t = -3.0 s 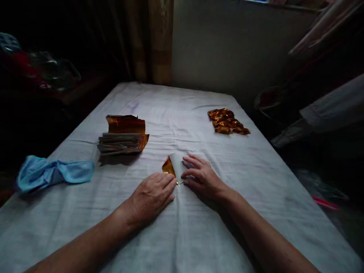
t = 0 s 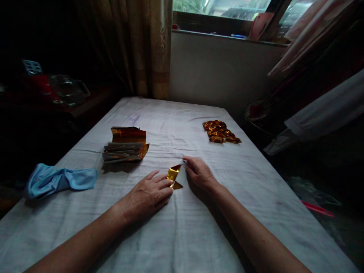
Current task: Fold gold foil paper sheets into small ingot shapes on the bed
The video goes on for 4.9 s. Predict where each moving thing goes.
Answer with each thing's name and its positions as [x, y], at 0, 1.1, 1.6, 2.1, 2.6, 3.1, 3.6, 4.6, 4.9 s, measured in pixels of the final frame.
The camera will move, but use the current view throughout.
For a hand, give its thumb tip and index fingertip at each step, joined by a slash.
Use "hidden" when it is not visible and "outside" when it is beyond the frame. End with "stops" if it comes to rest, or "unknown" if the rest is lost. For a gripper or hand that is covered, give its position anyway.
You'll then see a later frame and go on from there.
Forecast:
left hand: [169, 197]/[173, 194] [174, 194]/[169, 189] [175, 186]/[170, 186] [172, 191]/[171, 184] [168, 187]/[171, 188] [171, 194]/[185, 187] stops
right hand: [187, 166]/[181, 160] [190, 189]/[184, 182] [185, 190]/[181, 181] [186, 186]/[183, 184] [185, 184]/[185, 184] [184, 182]/[184, 183] [190, 179]/[188, 178] [184, 180]/[186, 179] [186, 179]/[186, 178]

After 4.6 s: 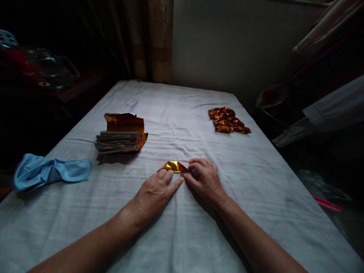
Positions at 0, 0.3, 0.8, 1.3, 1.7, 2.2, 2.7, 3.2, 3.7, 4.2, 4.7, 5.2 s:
left hand: [172, 186]/[183, 178] [171, 186]/[184, 178] [172, 185]/[184, 179] [172, 185]/[183, 178] [172, 185]/[183, 178] [172, 185]/[181, 181] [158, 178]/[164, 171] [164, 174]/[164, 172] [165, 177]/[166, 174] [163, 178]/[166, 176] [161, 175]/[164, 176] [168, 184]/[163, 178]
right hand: [185, 173]/[187, 171] [187, 172]/[187, 171] [187, 171]/[187, 171] [187, 172]/[187, 170] [188, 169]/[187, 171] [186, 177]/[178, 170] [184, 177]/[178, 169] [185, 174]/[181, 173] [183, 183]/[177, 174] [183, 182]/[179, 179] [182, 182]/[177, 175] [177, 179]/[177, 178]

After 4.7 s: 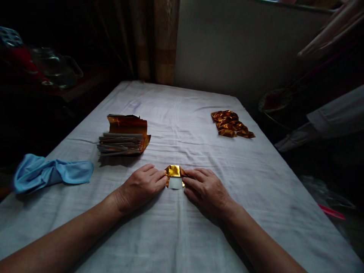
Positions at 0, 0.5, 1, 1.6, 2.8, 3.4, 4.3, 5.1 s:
left hand: [164, 179]/[167, 180] [171, 188]/[165, 182] [170, 184]/[166, 182] [166, 179]/[167, 179] [165, 173]/[163, 174] [165, 169]/[160, 172] [162, 177]/[170, 169] [171, 188]/[171, 169]
right hand: [185, 187]/[180, 180] [179, 184]/[180, 182] [178, 184]/[180, 184] [187, 180]/[185, 170] [186, 177]/[183, 176] [184, 172]/[186, 176] [177, 187]/[176, 167] [182, 183]/[185, 166]

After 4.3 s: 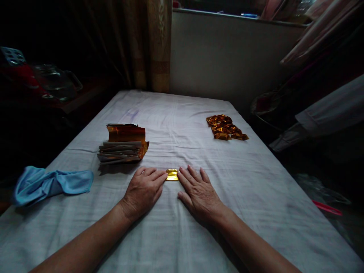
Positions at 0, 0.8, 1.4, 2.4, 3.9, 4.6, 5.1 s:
left hand: [162, 182]/[169, 175] [171, 193]/[170, 174] [165, 188]/[171, 174] [165, 173]/[164, 172] [157, 188]/[163, 176] [165, 179]/[166, 175] [166, 177]/[164, 178]
right hand: [177, 192]/[175, 173] [181, 188]/[184, 170] [176, 188]/[177, 171] [183, 169]/[185, 172] [182, 196]/[181, 174] [183, 181]/[180, 168] [188, 174]/[182, 169]

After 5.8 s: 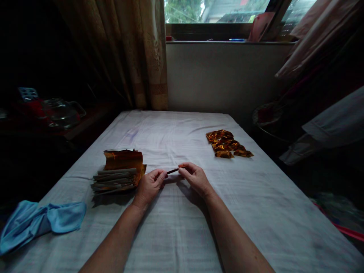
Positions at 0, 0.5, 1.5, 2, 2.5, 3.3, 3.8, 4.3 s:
gold foil paper ingot: [172, 171] [172, 171] [170, 174] [169, 176] [169, 175] [179, 158] [199, 132] [198, 132]
left hand: [167, 172]/[168, 177] [163, 172]/[165, 173] [160, 171]/[162, 170] [159, 172]/[161, 173] [160, 172]/[162, 175] [161, 170]/[162, 166] [161, 172]/[164, 171] [161, 172]/[164, 171]
right hand: [179, 169]/[177, 169] [178, 170]/[176, 167] [181, 171]/[178, 174] [179, 172]/[176, 175] [178, 172]/[175, 175] [189, 160]/[189, 165] [206, 133]/[209, 137] [201, 138]/[200, 137]

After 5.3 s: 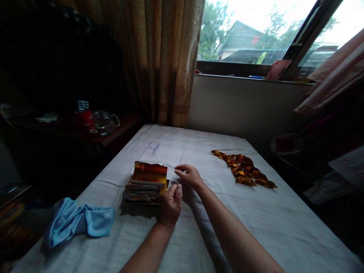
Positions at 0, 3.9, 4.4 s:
right hand: [175, 171]/[174, 170] [217, 182]/[213, 182] [217, 182]/[213, 182]

